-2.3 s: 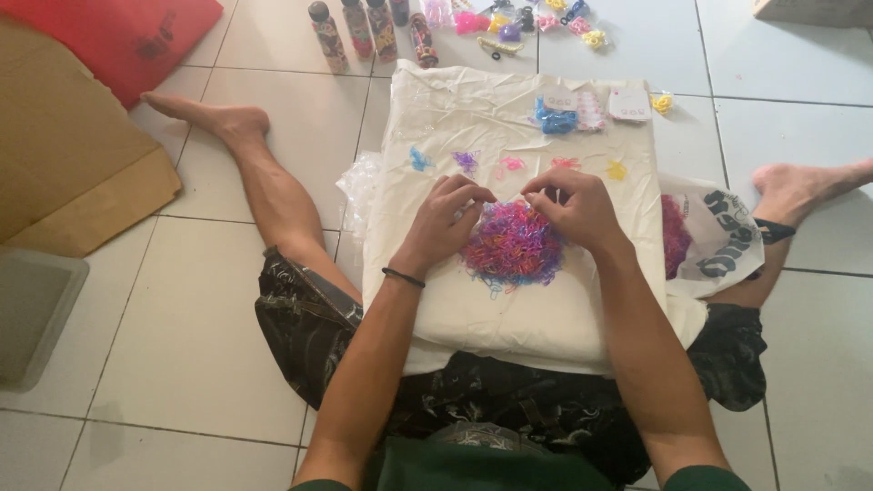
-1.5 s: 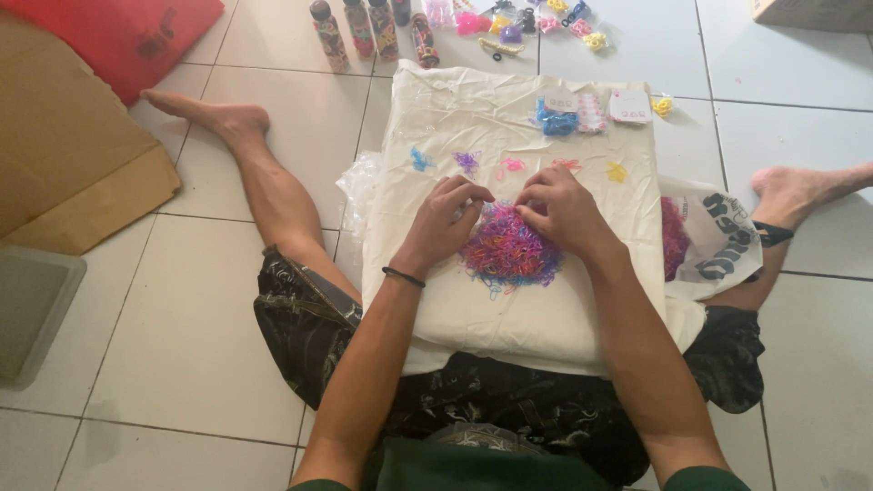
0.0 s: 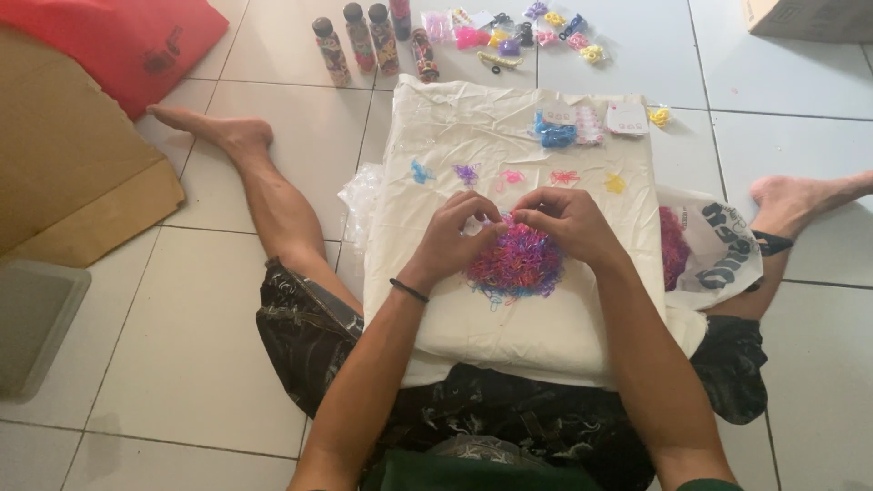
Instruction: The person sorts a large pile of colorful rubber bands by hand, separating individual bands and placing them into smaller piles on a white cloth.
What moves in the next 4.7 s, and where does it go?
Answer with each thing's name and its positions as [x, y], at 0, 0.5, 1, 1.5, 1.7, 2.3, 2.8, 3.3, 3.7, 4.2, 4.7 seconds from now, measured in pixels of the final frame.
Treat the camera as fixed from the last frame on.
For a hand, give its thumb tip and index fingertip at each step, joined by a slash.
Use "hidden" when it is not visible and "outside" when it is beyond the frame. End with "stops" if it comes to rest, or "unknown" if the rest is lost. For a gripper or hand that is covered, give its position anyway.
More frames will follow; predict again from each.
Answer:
red rubber band: [509, 217] [508, 215] [503, 216] [505, 212] [505, 208] [542, 179] hidden hidden hidden hidden hidden
left hand: [504, 224]/[500, 219] [507, 228]/[503, 221] [506, 225]/[501, 221] [501, 218]/[501, 216] [499, 215]/[499, 213] [491, 203]/[493, 202] [482, 200]/[486, 199] [495, 214]/[494, 208] [493, 213]/[491, 209] [505, 222]/[502, 216] [511, 237]/[507, 229]
right hand: [518, 220]/[516, 215] [518, 219]/[516, 212] [512, 219]/[512, 210] [517, 214]/[516, 202] [510, 220]/[512, 204] [546, 184]/[552, 181] [585, 175]/[587, 173] [531, 221]/[526, 210] [516, 239]/[514, 228] [521, 232]/[520, 225] [515, 232]/[516, 227]

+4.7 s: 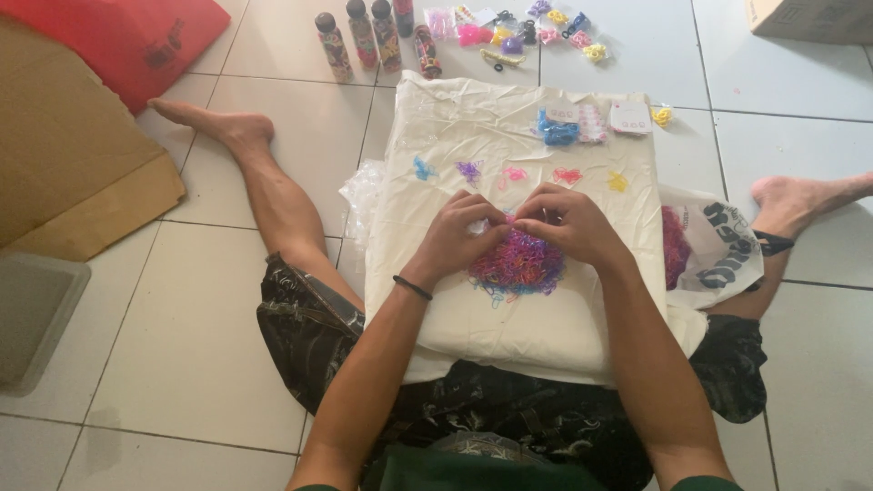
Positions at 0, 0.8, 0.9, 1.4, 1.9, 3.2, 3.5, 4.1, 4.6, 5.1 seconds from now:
red rubber band: [510, 221] [569, 172] [572, 172] hidden hidden hidden hidden hidden hidden hidden
left hand: [511, 231]/[508, 223] [500, 219]/[501, 214] [499, 219]/[499, 215] [500, 216]/[500, 211] [500, 217]/[501, 213] [455, 182]/[453, 170] [459, 183]/[455, 179] [464, 202]/[468, 185] [457, 203]/[464, 186] [487, 210]/[488, 203]
right hand: [516, 226]/[517, 221] [573, 173]/[576, 172] [576, 172]/[579, 171] [533, 203]/[534, 188] [506, 223]/[507, 211] [528, 200]/[522, 189] [537, 193]/[532, 184] [537, 189]/[536, 184] [541, 189]/[538, 185] [549, 208]/[541, 200]

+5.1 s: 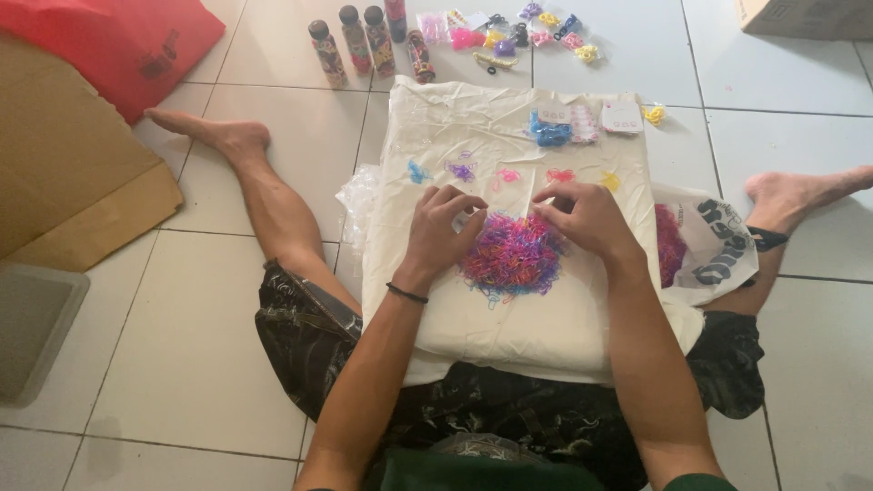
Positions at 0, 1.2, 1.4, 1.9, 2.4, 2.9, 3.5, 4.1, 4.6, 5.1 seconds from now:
purple rubber band: hidden hidden [503, 215] [507, 215] [504, 216] [502, 215] [493, 208] [463, 171] hidden hidden
left hand: [482, 213]/[483, 206] [496, 216]/[495, 212] [508, 224]/[502, 207] [507, 226]/[502, 219] [501, 220]/[502, 215] [499, 217]/[499, 213] [492, 209]/[492, 207] [459, 174]/[459, 170] [489, 201]/[487, 192] [487, 207]/[487, 201]
right hand: [544, 210]/[536, 202] [525, 212]/[522, 212] [516, 214]/[513, 214] [514, 211]/[511, 210] [511, 217]/[508, 213] [514, 226]/[514, 210] [523, 212]/[522, 204] [531, 202]/[530, 196] [536, 200]/[535, 196] [512, 215]/[514, 209]

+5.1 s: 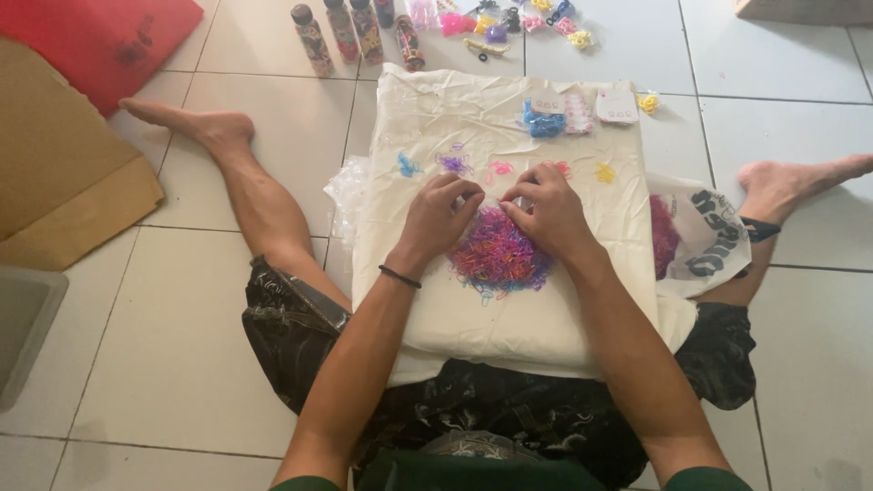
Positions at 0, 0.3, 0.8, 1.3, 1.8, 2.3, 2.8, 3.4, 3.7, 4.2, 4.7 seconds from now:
red rubber band: hidden hidden hidden hidden hidden hidden hidden [526, 193] [503, 200] [498, 197] [551, 164]
left hand: [480, 199]/[480, 193] [479, 199]/[480, 194] [485, 208]/[490, 200] [483, 209]/[487, 204] [484, 209]/[487, 205] [484, 209]/[486, 204] [485, 209]/[486, 204] [486, 199]/[486, 195] [501, 206]/[496, 198] [495, 200]/[490, 198] [492, 201]/[491, 192]
right hand: [506, 207]/[507, 200] [509, 201]/[513, 198] [505, 208]/[507, 201] [508, 202]/[512, 198] [565, 161]/[566, 160] [548, 199]/[547, 195] [536, 210]/[544, 209] [529, 196]/[531, 198] [504, 208]/[507, 202] [507, 201]/[505, 194] [549, 166]/[555, 168]

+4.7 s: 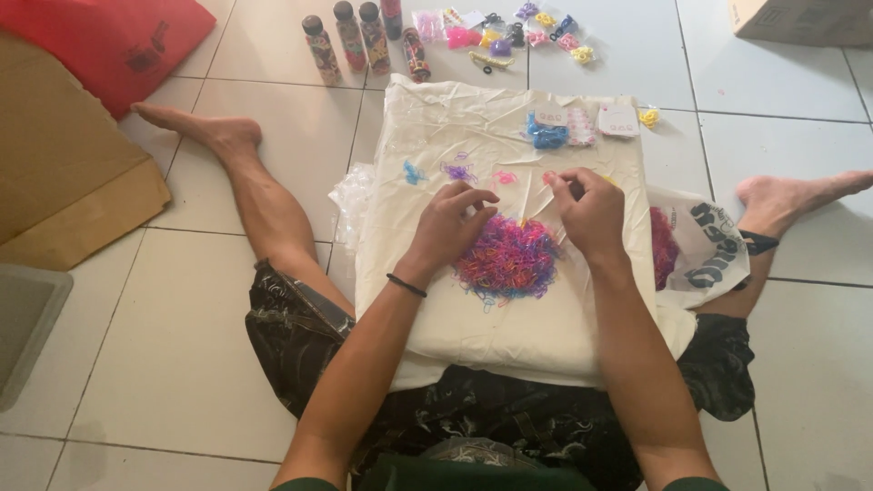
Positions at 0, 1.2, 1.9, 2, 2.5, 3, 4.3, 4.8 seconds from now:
right hand: [550, 179]/[556, 182] [508, 219]/[505, 212] [518, 213]/[518, 203] [513, 217]/[512, 209] [501, 224]/[501, 215] [497, 220]/[496, 206] [572, 185]/[570, 182] [508, 218]/[510, 205]

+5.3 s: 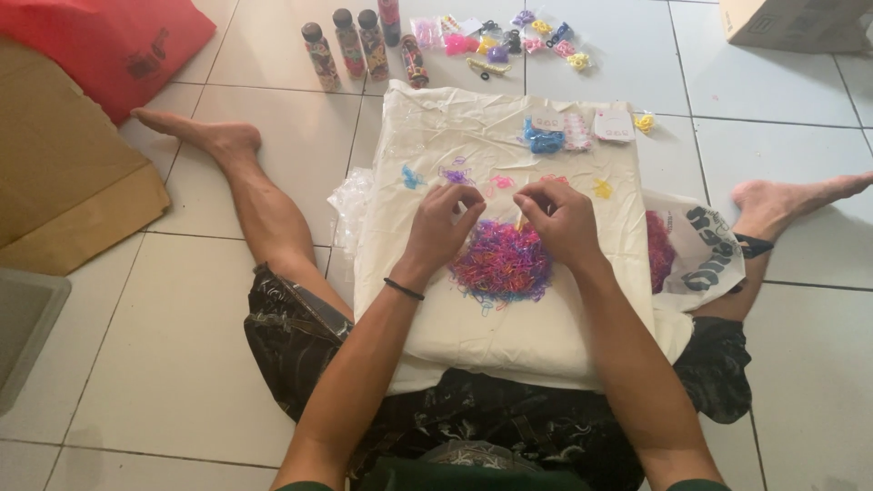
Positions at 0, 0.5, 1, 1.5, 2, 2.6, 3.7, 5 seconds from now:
right hand: [517, 202]/[519, 196] [521, 205]/[521, 200] [505, 220]/[505, 210] [518, 209]/[518, 204] [523, 207]/[523, 203] [506, 219]/[506, 211] [503, 219]/[503, 211] [501, 205]/[495, 202]

